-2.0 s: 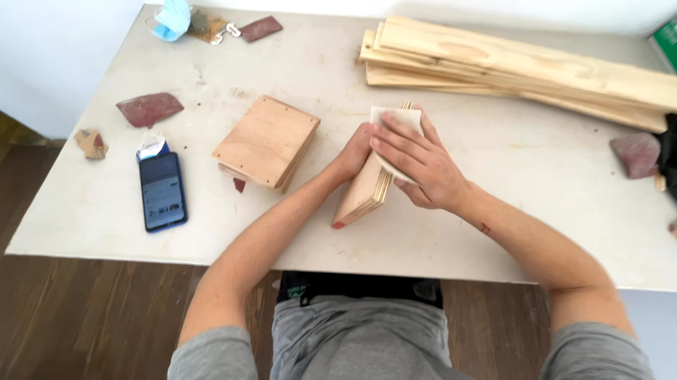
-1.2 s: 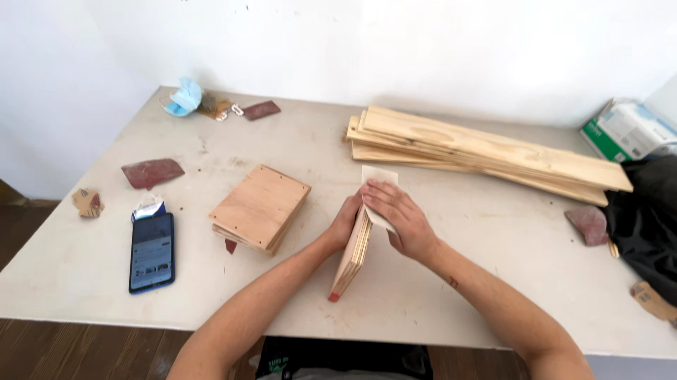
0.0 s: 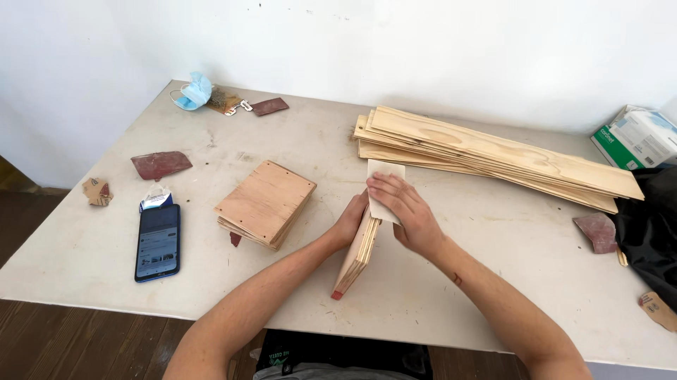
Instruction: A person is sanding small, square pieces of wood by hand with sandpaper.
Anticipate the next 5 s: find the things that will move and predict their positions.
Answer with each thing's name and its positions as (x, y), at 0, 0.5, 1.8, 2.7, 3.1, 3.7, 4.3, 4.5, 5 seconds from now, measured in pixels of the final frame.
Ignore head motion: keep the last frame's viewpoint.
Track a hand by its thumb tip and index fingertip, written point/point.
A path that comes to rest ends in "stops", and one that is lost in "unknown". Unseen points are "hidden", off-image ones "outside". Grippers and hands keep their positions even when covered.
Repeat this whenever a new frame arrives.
bundle of plywood squares with red edge mark: (361, 245) (355, 252) (360, 240) (359, 246) (368, 234) (373, 206) (358, 244) (363, 235) (368, 238)
white sandpaper sheet: (385, 190) (369, 235) (380, 212) (373, 231) (392, 183) (368, 244) (371, 224) (376, 202) (395, 182)
left hand: (372, 179)/(380, 207) (371, 185)/(385, 201) (377, 181)/(391, 208) (377, 182)/(383, 208) (377, 180)/(379, 209) (373, 182)/(380, 208) (375, 171)/(388, 193) (378, 180)/(387, 184) (379, 178)/(391, 197)
right hand: (385, 224)/(361, 201) (374, 243)/(350, 228) (386, 242)/(357, 215) (382, 251)/(359, 234) (392, 214)/(371, 197) (378, 266)/(353, 244) (374, 243)/(354, 233) (379, 229)/(360, 217) (395, 210)/(375, 199)

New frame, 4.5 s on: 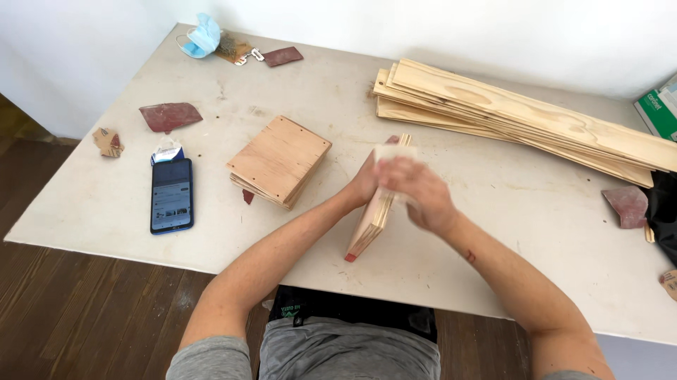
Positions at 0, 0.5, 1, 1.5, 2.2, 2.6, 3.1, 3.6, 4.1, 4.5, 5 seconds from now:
bundle of plywood squares with red edge mark: (377, 206) (382, 209) (380, 206) (377, 206) (381, 212) (390, 176) (389, 175) (391, 173) (372, 225) (391, 175) (371, 223)
white sandpaper sheet: (395, 172) (417, 151) (414, 151) (409, 159) (399, 181) (383, 210) (382, 212) (386, 209) (391, 203) (381, 207) (386, 202)
left hand: (396, 149)/(405, 153) (398, 147)/(409, 167) (399, 145)/(408, 168) (397, 145)/(405, 173) (403, 151)/(413, 168) (396, 139)/(404, 169) stops
right hand: (396, 201)/(376, 187) (414, 182)/(393, 168) (407, 182)/(390, 167) (405, 192)/(385, 175) (400, 205)/(378, 191) (388, 225)/(367, 214) (388, 226)/(364, 218) (395, 224)/(371, 213) (399, 217)/(376, 210) (389, 219)/(368, 209) (394, 215)/(373, 205)

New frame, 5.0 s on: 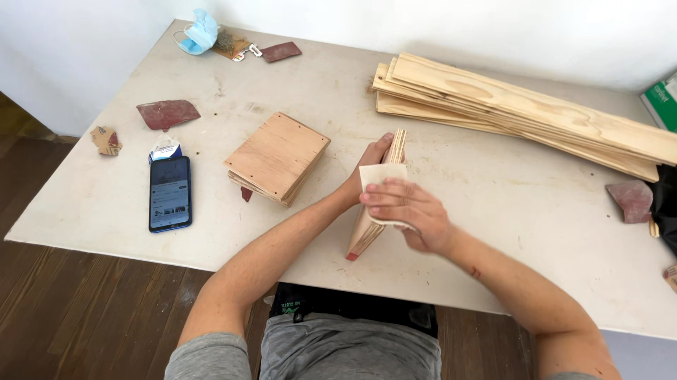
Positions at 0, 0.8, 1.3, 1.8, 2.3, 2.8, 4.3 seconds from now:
bundle of plywood squares with red edge mark: (370, 216) (375, 209) (370, 214) (368, 218) (386, 166) (387, 176) (370, 194)
white sandpaper sheet: (384, 194) (395, 187) (381, 192) (380, 190) (378, 206) (378, 224) (411, 201)
left hand: (391, 134)/(401, 159) (391, 140)/(404, 157) (386, 131)/(398, 158) (383, 130)/(396, 159) (385, 128)/(396, 152) (387, 129)/(400, 160) (378, 144)/(375, 155)
right hand: (392, 208)/(371, 198) (401, 209)/(377, 197) (392, 203)/(368, 196) (392, 210)/(368, 198) (392, 219)/(367, 205) (396, 245)/(364, 233) (410, 211)/(393, 188)

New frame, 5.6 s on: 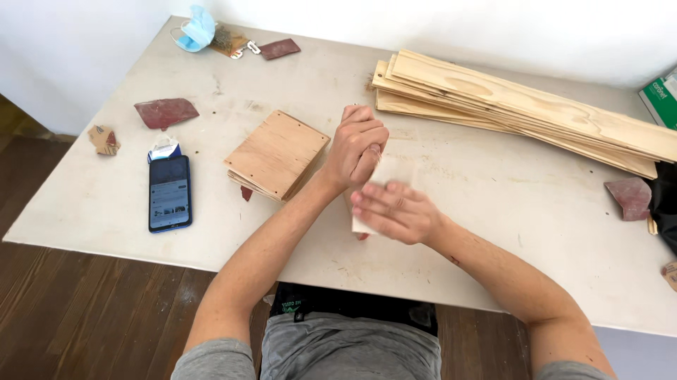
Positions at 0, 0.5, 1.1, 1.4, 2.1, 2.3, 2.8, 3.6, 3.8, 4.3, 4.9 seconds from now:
bundle of plywood squares with red edge mark: (353, 188) (355, 200) (353, 200) (366, 192) (355, 204) (360, 198) (354, 209) (361, 193) (360, 196) (353, 197) (360, 194)
white sandpaper sheet: (381, 195) (380, 184) (383, 191) (427, 160) (390, 179) (397, 195) (385, 185) (403, 191) (400, 198) (392, 191) (396, 212)
right hand: (365, 223)/(349, 212) (374, 222)/(355, 204) (375, 222)/(355, 212) (404, 209)/(386, 182) (379, 206)/(359, 186) (383, 212)/(365, 193) (378, 210)/(359, 191) (384, 218)/(373, 189) (384, 219)/(368, 196) (382, 223)/(362, 202) (391, 235)/(366, 213)

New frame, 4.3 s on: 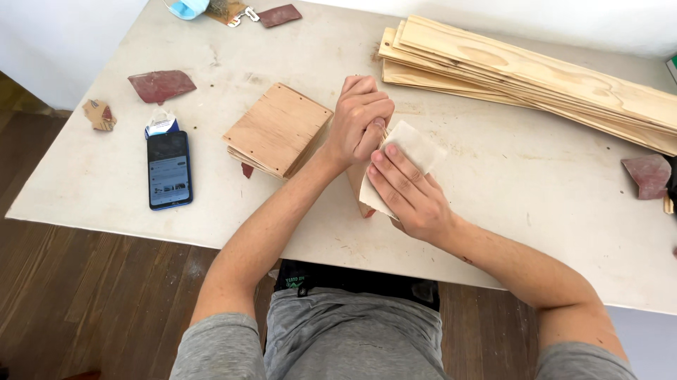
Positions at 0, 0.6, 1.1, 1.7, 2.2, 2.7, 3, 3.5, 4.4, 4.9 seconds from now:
white sandpaper sheet: (400, 169) (403, 190) (406, 176) (402, 190) (395, 162) (400, 176) (407, 169) (406, 156) (405, 179) (402, 161)
right hand: (388, 202)/(368, 180) (397, 215)/(372, 191) (393, 211)/(383, 173) (397, 215)/(396, 173) (386, 197)/(381, 160) (387, 191)/(366, 170) (389, 185)/(371, 162) (389, 181)/(373, 154) (390, 195)/(375, 168) (391, 189)/(376, 169)

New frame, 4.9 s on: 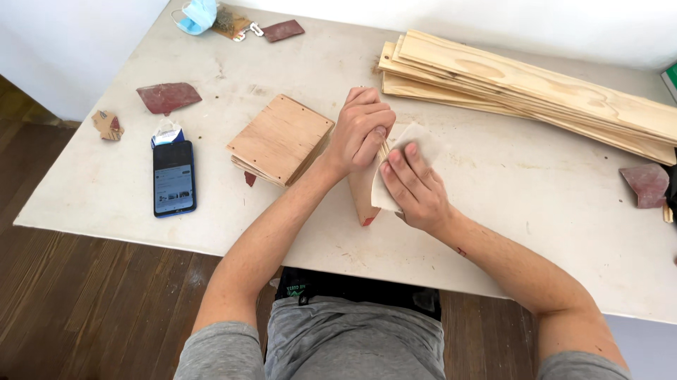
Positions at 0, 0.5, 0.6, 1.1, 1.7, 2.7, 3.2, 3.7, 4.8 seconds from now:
bundle of plywood squares with red edge mark: (363, 179) (368, 177) (365, 179) (361, 182) (363, 179) (365, 178) (364, 179) (354, 171) (372, 191)
white sandpaper sheet: (402, 169) (397, 191) (402, 184) (401, 161) (401, 179) (405, 170) (400, 189) (455, 113) (416, 131)
left hand: (383, 130)/(378, 140) (384, 130)/(379, 139) (383, 130)/(379, 139) (383, 127)/(379, 137) (385, 130)/(380, 139) (387, 126)/(383, 136) (384, 126)/(378, 137) (379, 108)/(378, 141) (391, 122)/(395, 159)
right hand: (391, 195)/(376, 176) (395, 200)/(378, 186) (393, 198)/(375, 183) (393, 196)/(373, 173) (392, 219)/(374, 182) (391, 202)/(379, 170) (392, 222)/(374, 191) (450, 153)/(437, 111) (401, 168)/(388, 134)

